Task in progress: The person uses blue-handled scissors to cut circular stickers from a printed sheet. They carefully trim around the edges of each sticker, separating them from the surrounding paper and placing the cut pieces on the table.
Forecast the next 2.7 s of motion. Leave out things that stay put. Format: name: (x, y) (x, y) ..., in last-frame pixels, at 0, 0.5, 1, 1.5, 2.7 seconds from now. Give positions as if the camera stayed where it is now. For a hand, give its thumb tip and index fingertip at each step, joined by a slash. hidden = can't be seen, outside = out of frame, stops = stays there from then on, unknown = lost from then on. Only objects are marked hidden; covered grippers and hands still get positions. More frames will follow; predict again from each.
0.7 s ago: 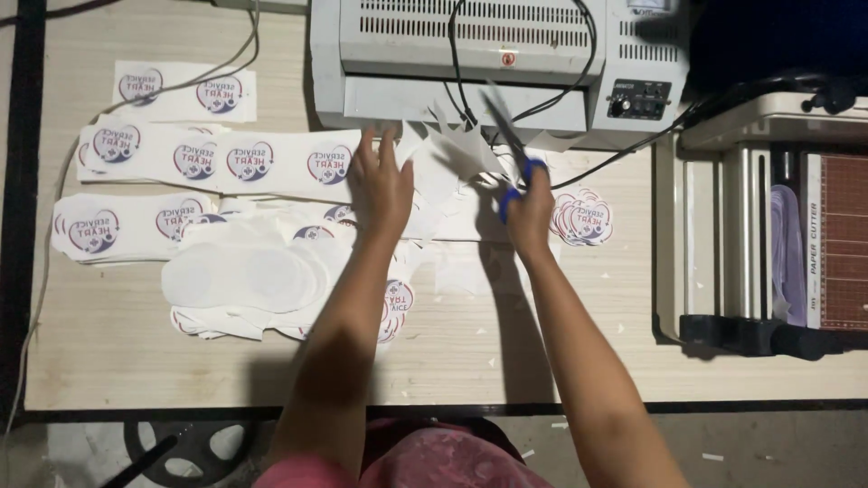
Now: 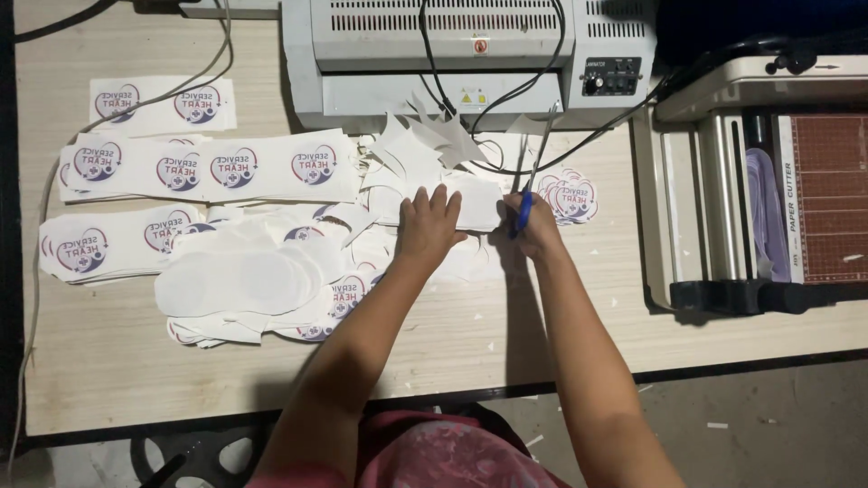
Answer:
blue-handled scissors: (525, 187) (559, 189) (560, 236) (568, 256) (568, 256)
stack of printed sticker sheets: (445, 206) (448, 201) (448, 152) (467, 216) (513, 187)
left hand: (463, 238)/(457, 193) (453, 215)/(446, 204) (445, 170)/(439, 152) (455, 218)/(453, 202) (474, 250)/(468, 215)
right hand: (507, 197)/(508, 197) (538, 226)/(557, 203) (563, 276)/(580, 249) (518, 214)/(519, 197) (526, 237)/(546, 220)

